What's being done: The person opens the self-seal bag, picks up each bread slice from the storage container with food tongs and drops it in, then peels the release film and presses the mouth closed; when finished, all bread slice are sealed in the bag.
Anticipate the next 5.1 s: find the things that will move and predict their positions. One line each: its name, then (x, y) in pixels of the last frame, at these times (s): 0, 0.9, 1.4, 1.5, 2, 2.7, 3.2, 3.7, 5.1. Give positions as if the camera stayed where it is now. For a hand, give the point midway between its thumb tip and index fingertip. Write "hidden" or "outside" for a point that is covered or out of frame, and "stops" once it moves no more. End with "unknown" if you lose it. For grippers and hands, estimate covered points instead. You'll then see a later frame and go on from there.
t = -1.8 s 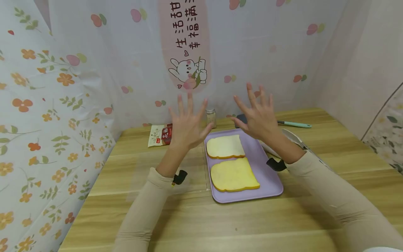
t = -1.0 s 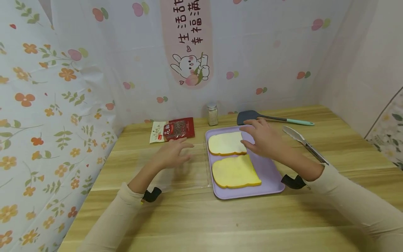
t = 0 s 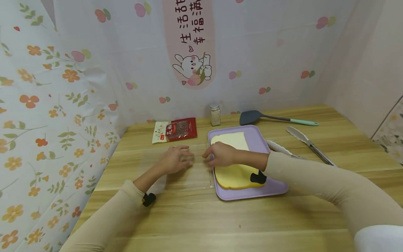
left hand: (195, 160) (195, 163) (182, 162) (177, 162) (171, 165) (170, 165) (168, 163) (166, 161) (166, 160)
right hand: (208, 162) (208, 167) (209, 167) (208, 167) (208, 167) (207, 167) (208, 173) (206, 171) (202, 169)

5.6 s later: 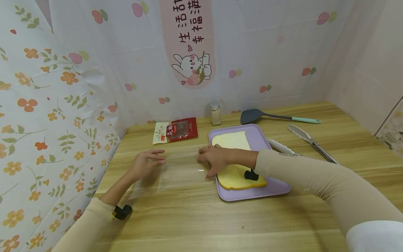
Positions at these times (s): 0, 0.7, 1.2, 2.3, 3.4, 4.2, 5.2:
right hand: (203, 171) (202, 169) (203, 173) (203, 173) (215, 161) (259, 147) (303, 152)

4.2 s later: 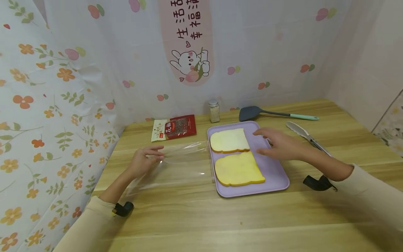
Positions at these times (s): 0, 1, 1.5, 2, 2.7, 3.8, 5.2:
white-tipped metal food tongs: (310, 142) (310, 142) (307, 149) (304, 141) (300, 144) (306, 163) (307, 164)
right hand: (258, 143) (301, 149) (303, 149) (305, 139) (298, 144) (298, 157) (299, 157)

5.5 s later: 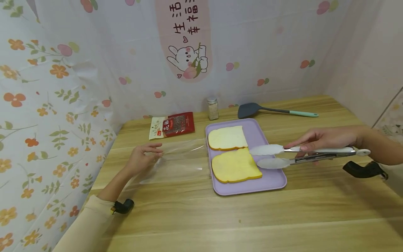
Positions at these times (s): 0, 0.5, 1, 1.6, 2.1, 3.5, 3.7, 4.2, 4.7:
white-tipped metal food tongs: (305, 155) (299, 156) (298, 157) (295, 157) (290, 151) (296, 157) (292, 155) (289, 154) (289, 153)
yellow bread slice: (236, 166) (234, 165) (234, 165) (231, 164) (230, 164) (227, 167) (227, 167) (224, 166) (220, 162)
lavender plastic tray: (245, 156) (244, 156) (243, 156) (241, 155) (240, 155) (237, 155) (237, 155) (235, 155) (231, 155)
pale white bread slice: (227, 138) (227, 137) (226, 137) (225, 137) (225, 137) (222, 137) (222, 137) (221, 137) (219, 135)
right hand: (296, 149) (285, 152) (299, 159) (289, 153) (282, 154) (289, 154) stops

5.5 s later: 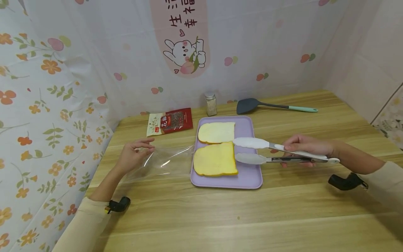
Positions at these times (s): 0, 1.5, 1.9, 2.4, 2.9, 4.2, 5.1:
clear self-seal plastic bag: (159, 160) (155, 160) (152, 163) (150, 159) (150, 156) (150, 160) (152, 169)
white-tipped metal food tongs: (284, 153) (269, 164) (267, 164) (262, 160) (258, 156) (242, 156) (234, 162)
yellow bread slice: (215, 160) (212, 167) (209, 159) (206, 153) (202, 149) (187, 158) (183, 166)
left hand: (155, 150) (150, 148) (145, 154) (137, 150) (134, 143) (139, 147) (164, 167)
right hand: (283, 151) (269, 167) (266, 166) (261, 162) (257, 159) (241, 159) (233, 165)

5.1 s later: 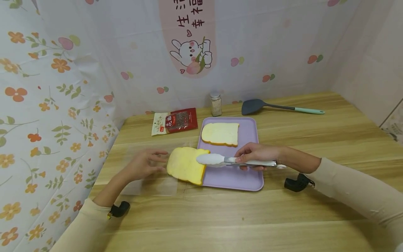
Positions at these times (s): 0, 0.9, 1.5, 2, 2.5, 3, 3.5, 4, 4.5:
clear self-seal plastic bag: (157, 168) (156, 168) (156, 168) (156, 166) (156, 165) (156, 164) (156, 161) stops
white-tipped metal food tongs: (240, 162) (241, 163) (241, 162) (240, 160) (235, 161) (227, 161) (223, 159) (217, 159) (215, 159)
yellow bread slice: (188, 165) (189, 165) (189, 166) (187, 163) (183, 165) (178, 165) (174, 161) (171, 159) (168, 159)
left hand: (169, 166) (155, 166) (155, 165) (153, 160) (154, 160) (154, 161) (153, 160) stops
right hand: (238, 165) (239, 166) (240, 166) (240, 164) (236, 164) (227, 164) (222, 162) (215, 162) (212, 162)

